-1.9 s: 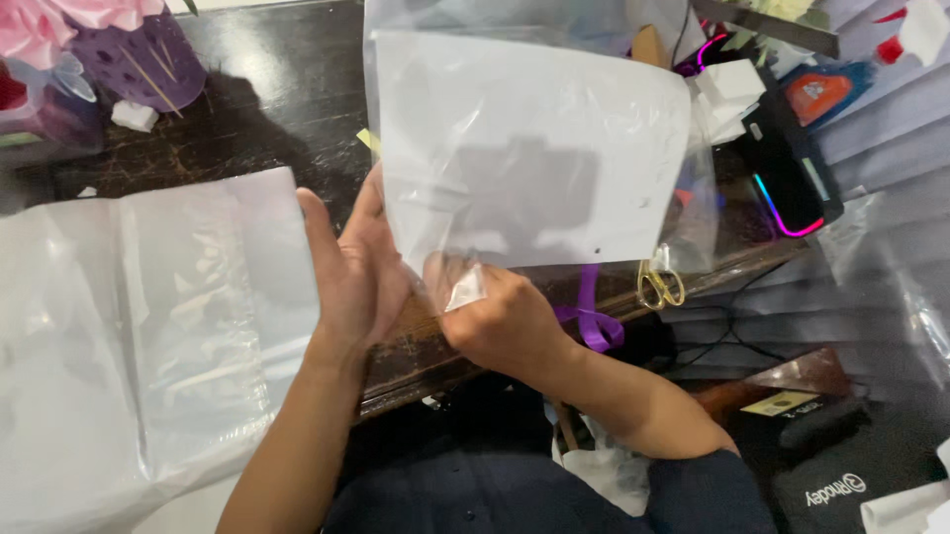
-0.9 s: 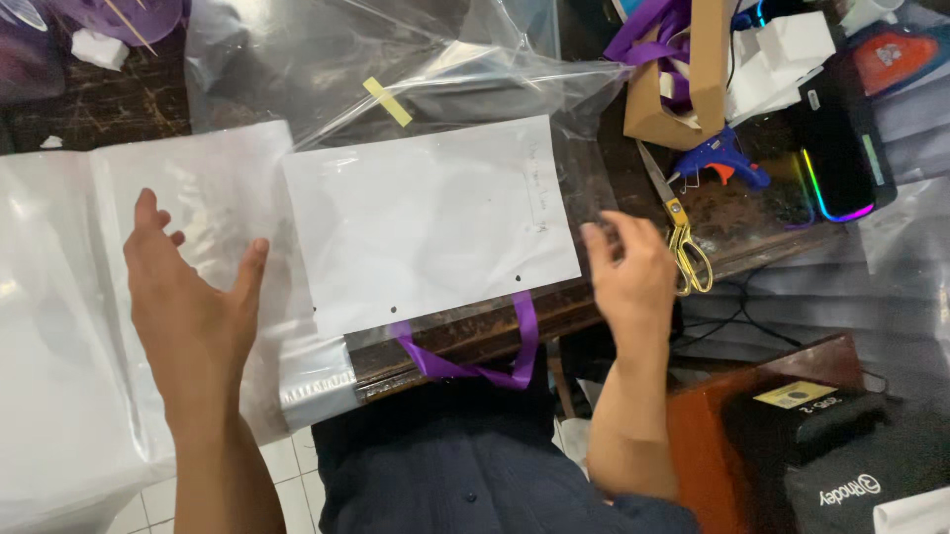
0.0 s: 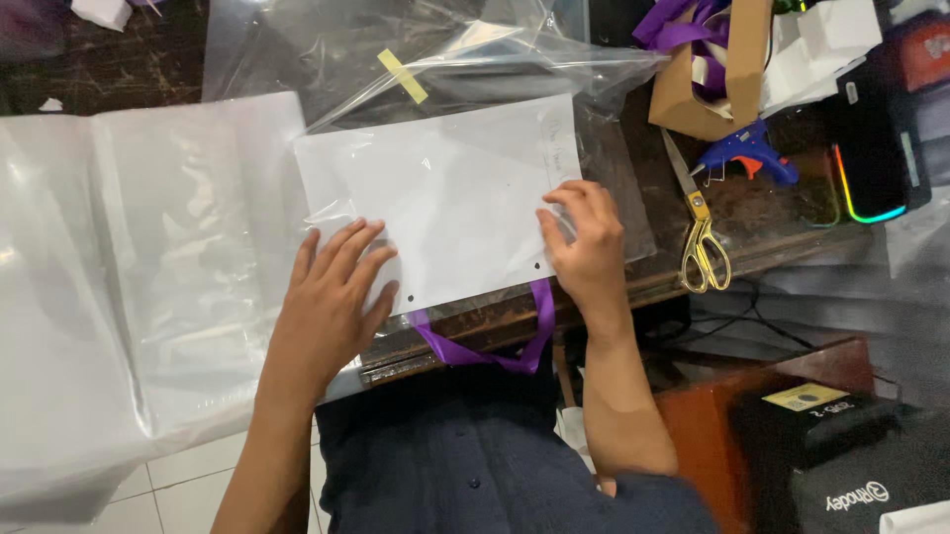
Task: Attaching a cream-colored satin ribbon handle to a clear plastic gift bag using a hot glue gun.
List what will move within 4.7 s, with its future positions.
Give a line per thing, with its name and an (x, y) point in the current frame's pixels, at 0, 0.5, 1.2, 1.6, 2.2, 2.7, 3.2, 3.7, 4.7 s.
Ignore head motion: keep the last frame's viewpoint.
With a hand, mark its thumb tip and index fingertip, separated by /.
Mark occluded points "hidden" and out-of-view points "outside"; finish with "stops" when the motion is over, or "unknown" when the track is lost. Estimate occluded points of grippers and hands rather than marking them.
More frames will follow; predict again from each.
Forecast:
purple satin ribbon strip: hidden hidden hidden hidden (707, 6) (705, 24) (491, 228) (440, 259) (436, 261)
left hand: (396, 286)/(396, 251) (417, 319)/(392, 258) (421, 320)/(395, 261) (470, 293)/(457, 259) (688, 69)/(712, 21) (692, 42)/(709, 40) (379, 254)/(393, 249) (503, 271)/(482, 229) (424, 225)/(394, 204)
right hand: (538, 211)/(544, 203) (530, 234)/(537, 213) (537, 262)/(544, 218) (640, 182)/(642, 163) (778, 70)/(824, 50) (765, 102)/(759, 99) (616, 141)/(590, 139) (487, 215)/(472, 236) (449, 258)/(452, 267)

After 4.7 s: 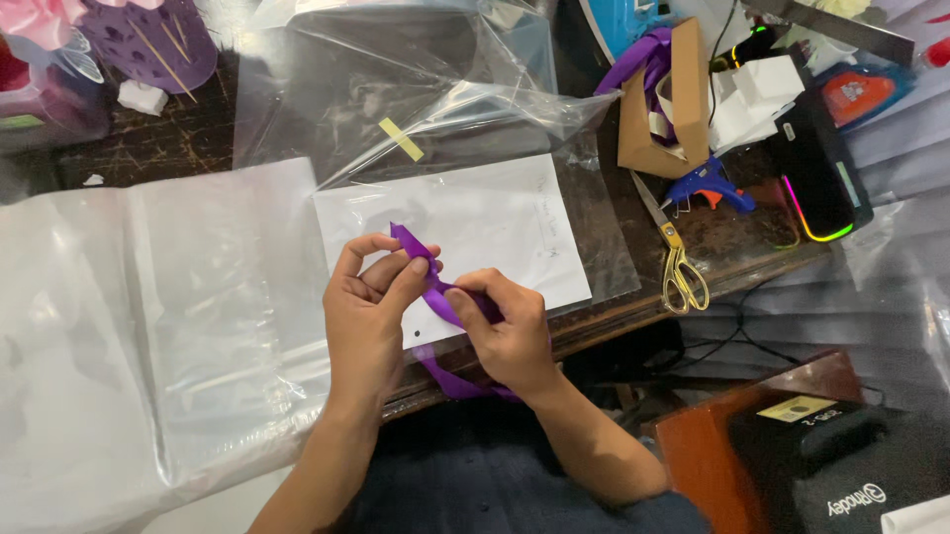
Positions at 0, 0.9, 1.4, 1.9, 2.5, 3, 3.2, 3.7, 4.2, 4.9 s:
purple satin ribbon strip: (438, 294) (480, 294) (411, 318) (168, 345) (249, 367) (250, 371) stops
blue hot glue gun: (708, 182) (703, 186) (688, 202) (470, 296) (460, 307) (444, 305) (442, 307) (447, 301) (547, 268) (589, 290)
left hand: (427, 262)/(399, 246) (514, 287)/(515, 278) (395, 290)/(390, 281) (283, 346)/(296, 339) (398, 356)/(394, 323) (400, 362)/(394, 317) (400, 363)/(392, 317) (401, 363)/(393, 317) (402, 366)/(397, 316) (409, 359)/(398, 318)
right hand: (449, 291)/(452, 298) (711, 206)/(728, 182) (659, 224)/(676, 210) (473, 323)/(486, 299) (465, 326)/(479, 300) (449, 324)/(466, 294) (450, 326)/(465, 294) (455, 320)/(468, 291) (543, 295)/(558, 278) (578, 310)/(600, 294)

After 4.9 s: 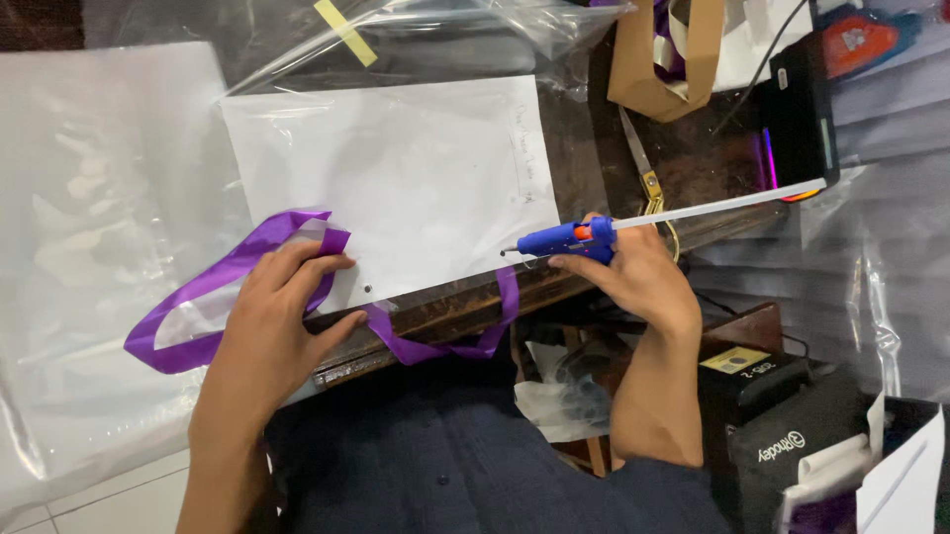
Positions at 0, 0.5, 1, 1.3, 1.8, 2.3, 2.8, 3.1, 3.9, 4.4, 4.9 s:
purple satin ribbon strip: (144, 341) (146, 344) (148, 345) (152, 343) (203, 293) (276, 236) (291, 233) (276, 260) (373, 332) (504, 405) (489, 426)
blue hot glue gun: (570, 240) (563, 237) (573, 235) (579, 237) (694, 154) (716, 143) (733, 112) (735, 125) stops
left hand: (364, 316)/(350, 267) (366, 318)/(354, 267) (367, 319)/(355, 269) (364, 317)/(353, 264) (300, 282)/(312, 271) (319, 290)/(329, 273) (338, 291)/(346, 278) (339, 309)/(354, 292) (264, 437)/(270, 421) (255, 507)/(274, 497) (390, 451)/(373, 449)
right hand: (556, 262)/(579, 244) (548, 254)/(571, 262) (556, 257)/(593, 266) (564, 257)/(592, 257) (675, 169)/(690, 167) (705, 154)/(732, 142) (710, 137)/(730, 125) (665, 181)/(664, 183) (528, 206)/(514, 187) (714, 284)/(710, 272) (568, 291)/(568, 286)

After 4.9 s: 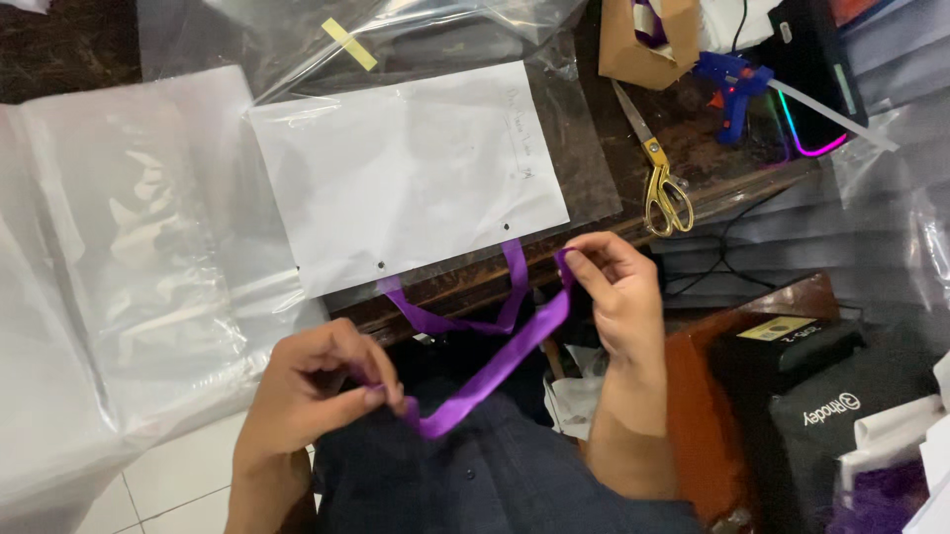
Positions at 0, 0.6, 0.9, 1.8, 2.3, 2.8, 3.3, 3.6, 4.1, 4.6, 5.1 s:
purple satin ribbon strip: (490, 378) (450, 332) (448, 330) (445, 328) (447, 327) (444, 327) (415, 329) (429, 324) (414, 324) (401, 320) (397, 313)
left hand: (388, 389)/(372, 387) (388, 289)/(382, 287) (378, 282)/(368, 280) (378, 280)/(368, 278) (380, 280)/(369, 279) (378, 279)/(368, 277) (401, 298)/(390, 296) (347, 270)/(348, 263) (351, 270)/(348, 265) (335, 272)/(349, 263) (358, 257)/(342, 242)
right hand: (566, 255)/(567, 251) (509, 220)/(514, 219) (502, 218)/(507, 219) (526, 230)/(505, 218) (532, 240)/(498, 218) (534, 246)/(496, 216) (401, 308)/(403, 299) (412, 275)/(415, 275) (394, 276)/(414, 276) (380, 283)/(412, 290) (392, 284)/(414, 294)

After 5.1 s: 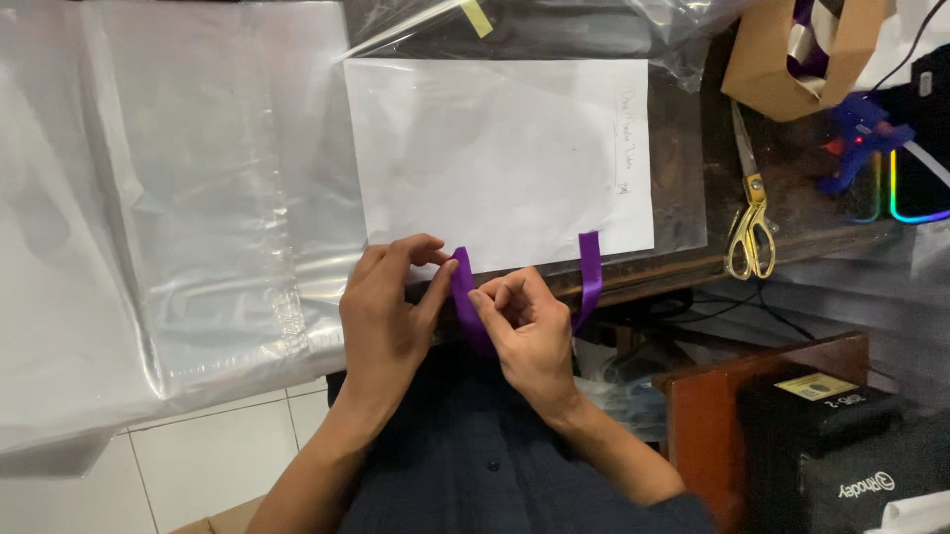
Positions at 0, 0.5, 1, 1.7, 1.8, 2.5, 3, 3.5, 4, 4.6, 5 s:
purple satin ribbon strip: (479, 329) (470, 316) (471, 325) (463, 316) (463, 315) (465, 310) (483, 331) (530, 341) (532, 337) (540, 359) (560, 302)
left hand: (449, 263)/(439, 247) (451, 261)/(442, 243) (436, 263)/(440, 239) (436, 263)/(437, 237) (435, 262)/(436, 236) (436, 261)/(437, 236) (441, 265)/(450, 249) (490, 308)/(476, 263) (495, 312)/(475, 264) (472, 343)/(488, 314) (511, 250)/(508, 238)
right hand: (472, 292)/(495, 309) (466, 289)/(487, 304) (470, 279)/(452, 257) (468, 307)/(449, 257) (468, 305)/(450, 254) (463, 311)/(451, 255) (491, 307)/(482, 254) (591, 282)/(592, 239) (589, 282)/(590, 238) (663, 299)/(659, 266) (661, 291)/(657, 274)

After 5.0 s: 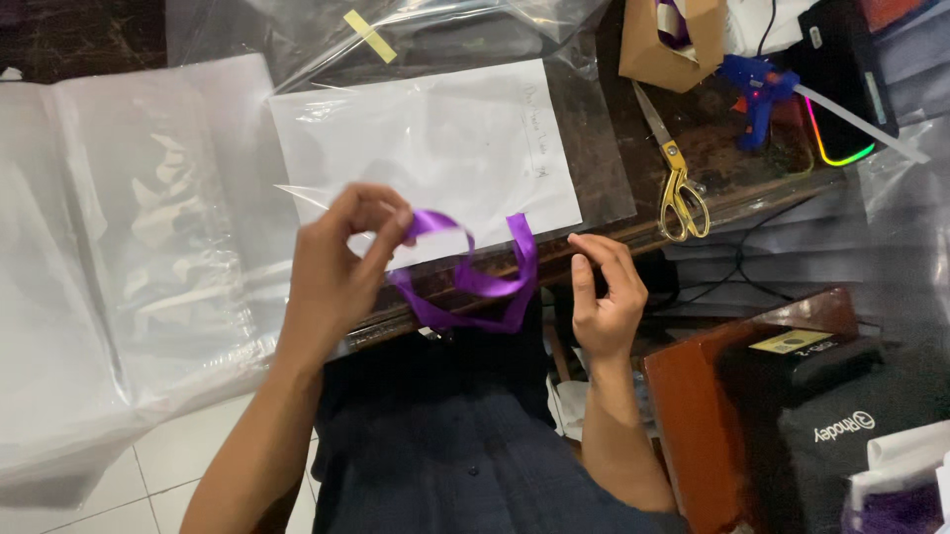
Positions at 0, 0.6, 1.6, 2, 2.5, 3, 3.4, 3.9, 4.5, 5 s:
clear plastic gift bag: (442, 153) (442, 153) (442, 153) (437, 150) (433, 143) (430, 142) (431, 151) (429, 158) (417, 159) (417, 159)
white paper template sheet: (427, 169) (427, 169) (427, 169) (427, 169) (421, 165) (422, 162) (417, 187) (430, 242) (698, 225) (508, 163)
purple satin ribbon strip: (468, 267) (420, 128) (416, 105) (437, 101) (434, 109) (411, 105) (411, 105) (411, 105) (411, 105) hidden
left hand: (413, 225)/(409, 215) (403, 258)/(381, 159) (385, 219)/(373, 162) (385, 216)/(374, 171) (385, 214)/(384, 175) (372, 229)/(350, 190) (374, 221)/(347, 188) (378, 259)/(360, 219) (393, 251)/(428, 238) (382, 251)/(393, 206)
right hand: (576, 253)/(570, 238) (440, 258)/(432, 232) (517, 213)/(549, 150) (503, 206)/(510, 208) (468, 249)/(468, 246) (452, 237)/(446, 221) (453, 270)/(445, 251) (481, 304)/(465, 295) (820, 253)/(831, 269) (638, 214)/(619, 184)

